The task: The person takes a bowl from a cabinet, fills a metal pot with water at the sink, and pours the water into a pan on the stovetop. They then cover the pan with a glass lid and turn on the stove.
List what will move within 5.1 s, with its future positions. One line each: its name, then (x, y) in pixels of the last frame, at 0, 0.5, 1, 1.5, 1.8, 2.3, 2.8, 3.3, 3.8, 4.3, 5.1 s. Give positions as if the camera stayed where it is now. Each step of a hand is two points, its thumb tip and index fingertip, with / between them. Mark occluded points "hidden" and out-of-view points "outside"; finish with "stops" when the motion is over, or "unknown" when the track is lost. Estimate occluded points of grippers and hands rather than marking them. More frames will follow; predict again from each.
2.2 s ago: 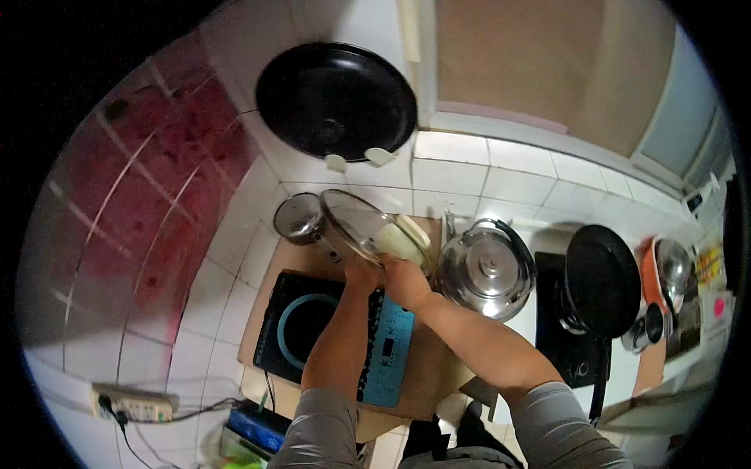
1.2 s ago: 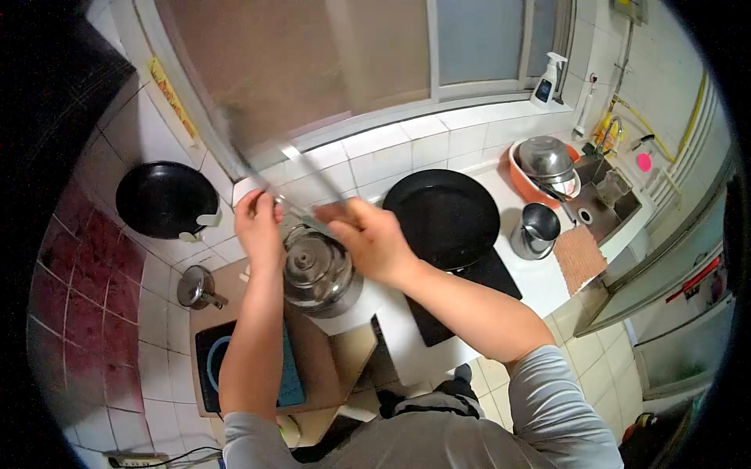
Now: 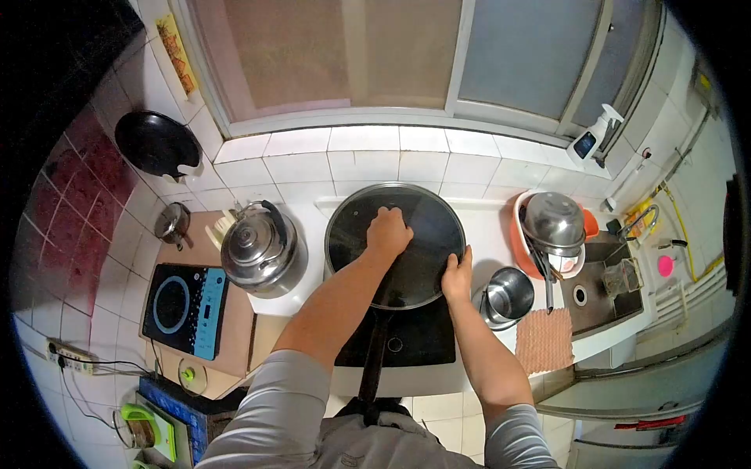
left hand: (408, 229)/(396, 220) (407, 231)/(395, 222) (411, 232)/(396, 220) (420, 219)/(410, 209) (507, 307)/(504, 303) (565, 363)/(563, 354) (562, 336)/(561, 325) (635, 262)/(631, 260) (656, 193)/(653, 192) stops
right hand: (454, 255)/(470, 247) (454, 255)/(470, 246) (455, 256)/(471, 249) (453, 271)/(467, 254) (508, 323)/(506, 317) (581, 367)/(577, 361) (582, 348)/(578, 345) (649, 262)/(644, 267) (661, 198)/(658, 200) (658, 191)/(655, 196) (653, 195)/(649, 195)

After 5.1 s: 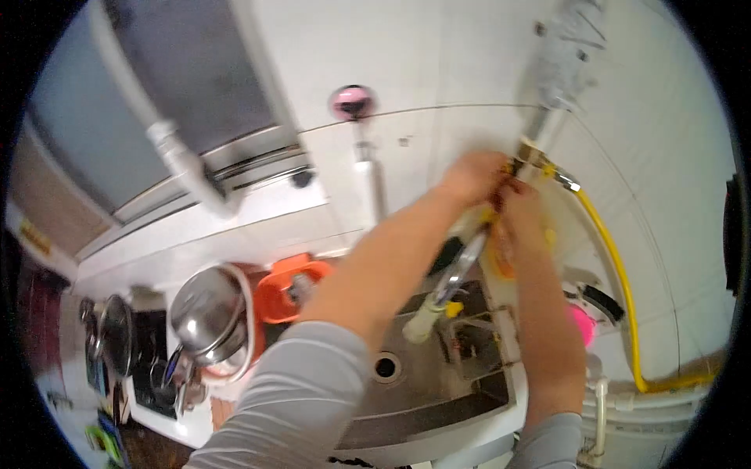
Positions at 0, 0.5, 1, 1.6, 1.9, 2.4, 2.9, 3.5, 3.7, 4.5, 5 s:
yellow gas valve handle: (507, 168) (460, 220) hidden hidden hidden hidden hidden hidden hidden hidden hidden
dark-edged cabinet door: hidden hidden hidden hidden hidden hidden hidden (179, 428) (182, 430) (166, 447) (156, 430)
left hand: (504, 179)/(503, 178) (406, 266)/(402, 266) (241, 429)/(243, 425) (162, 440)/(163, 436) (157, 444)/(156, 440) (163, 439)/(161, 427) (173, 439)/(169, 426) (147, 421)/(160, 416) (147, 422)/(162, 419) (155, 443)/(155, 438) (152, 439)/(150, 435)
right hand: (502, 185)/(495, 187) (501, 272)/(491, 282) (236, 428)/(243, 427) (178, 433)/(180, 426) (165, 444)/(166, 438) (186, 451)/(177, 436) (188, 443)/(189, 436) (184, 432)/(183, 430) (186, 437)/(185, 434) (170, 464)/(179, 468) (152, 414)/(152, 418)

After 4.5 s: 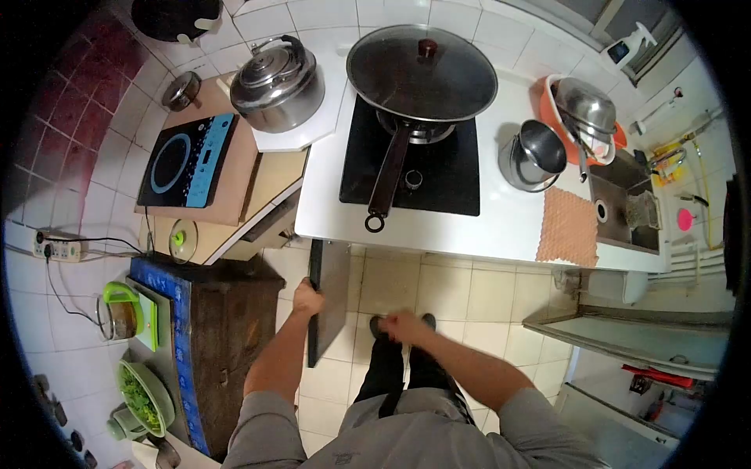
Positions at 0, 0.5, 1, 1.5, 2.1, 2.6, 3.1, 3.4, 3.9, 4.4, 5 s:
dark-edged cabinet door: (325, 301) (302, 271) (312, 262) stops
left hand: (318, 292)/(310, 284) (299, 288)/(291, 282) (331, 213)/(325, 204) (361, 166)/(363, 164) (395, 155)/(395, 160) (393, 157)/(392, 166) (388, 156)/(389, 164) (383, 156)/(383, 165) (385, 154)/(386, 165) (391, 159)/(392, 168) (371, 150)/(384, 165)
right hand: (378, 325)/(387, 331) (425, 209)/(425, 215) (407, 176)/(426, 173) (411, 182)/(412, 184) (409, 184)/(412, 182) (410, 181)/(412, 185) (412, 180)/(414, 180) (411, 183)/(415, 182) (409, 186)/(416, 186) (409, 191)/(414, 186) (413, 181)/(417, 184)

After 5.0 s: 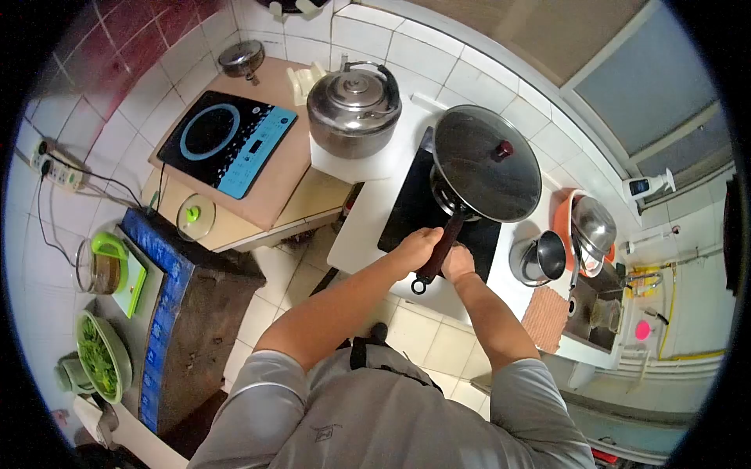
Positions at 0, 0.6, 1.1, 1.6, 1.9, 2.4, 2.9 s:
left hand: (441, 229)/(441, 241) (403, 242)/(409, 253) (399, 244)/(404, 253) (446, 256)/(440, 262) (446, 256)/(441, 261) (455, 253)/(447, 253) (453, 261)/(444, 258)
right hand: (445, 252)/(446, 254) (435, 252)/(441, 244) (446, 246)/(446, 243) (444, 246)/(443, 251) (439, 252)/(443, 255) (443, 257)/(453, 244) (458, 267)/(465, 251)

